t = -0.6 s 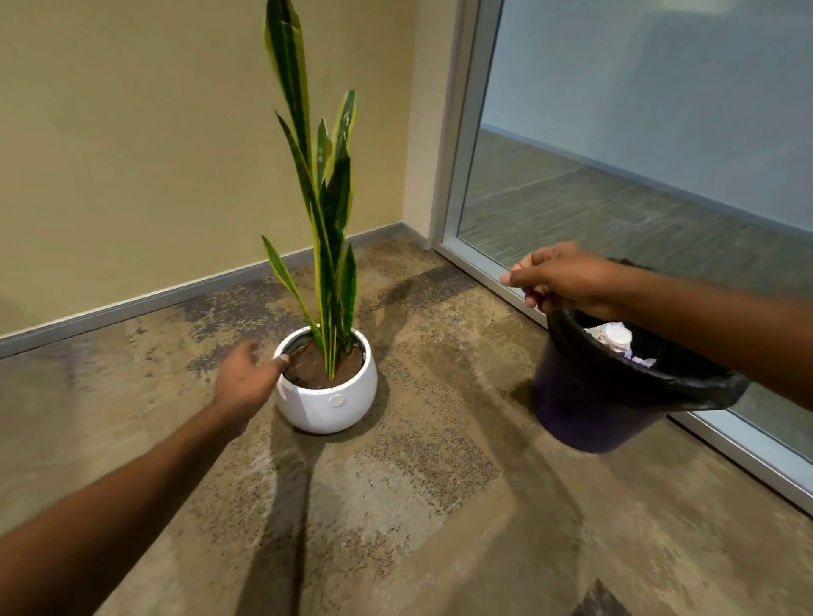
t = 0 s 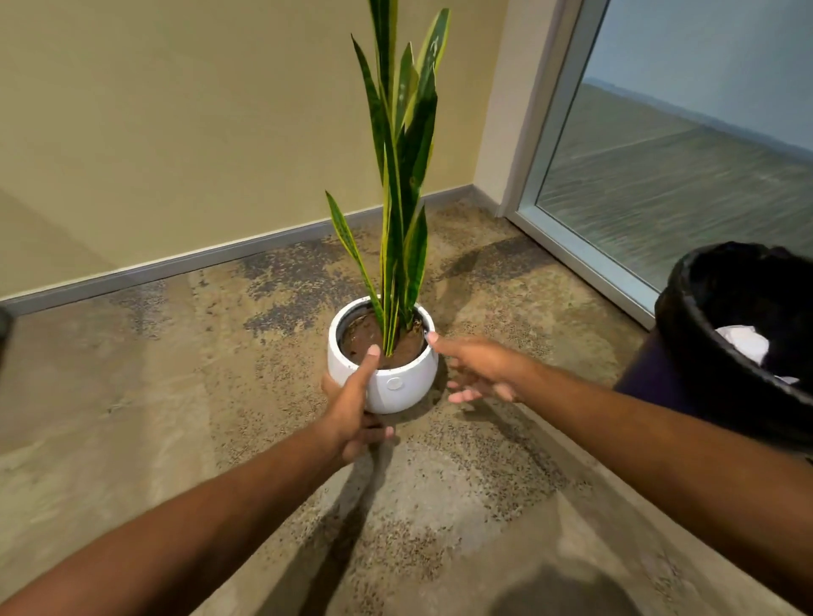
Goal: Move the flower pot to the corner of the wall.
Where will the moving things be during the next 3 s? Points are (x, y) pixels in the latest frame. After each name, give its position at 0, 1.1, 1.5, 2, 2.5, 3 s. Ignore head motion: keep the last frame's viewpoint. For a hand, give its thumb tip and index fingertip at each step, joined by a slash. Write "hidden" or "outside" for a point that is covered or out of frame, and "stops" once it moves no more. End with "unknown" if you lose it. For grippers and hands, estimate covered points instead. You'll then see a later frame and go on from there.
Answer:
white flower pot with snake plant: (384, 354) (462, 121) (479, 8) (476, 95) (473, 180) (469, 184)
left hand: (381, 350)/(363, 370) (471, 88)/(412, 101) outside (464, 79)/(450, 90) (467, 181)/(452, 189) (463, 189)/(448, 198)
right hand: (424, 343)/(435, 355) (526, 110)/(502, 157) (517, 18)/(487, 59) (504, 104)/(486, 125) (497, 186)/(490, 196) (489, 190)/(481, 191)

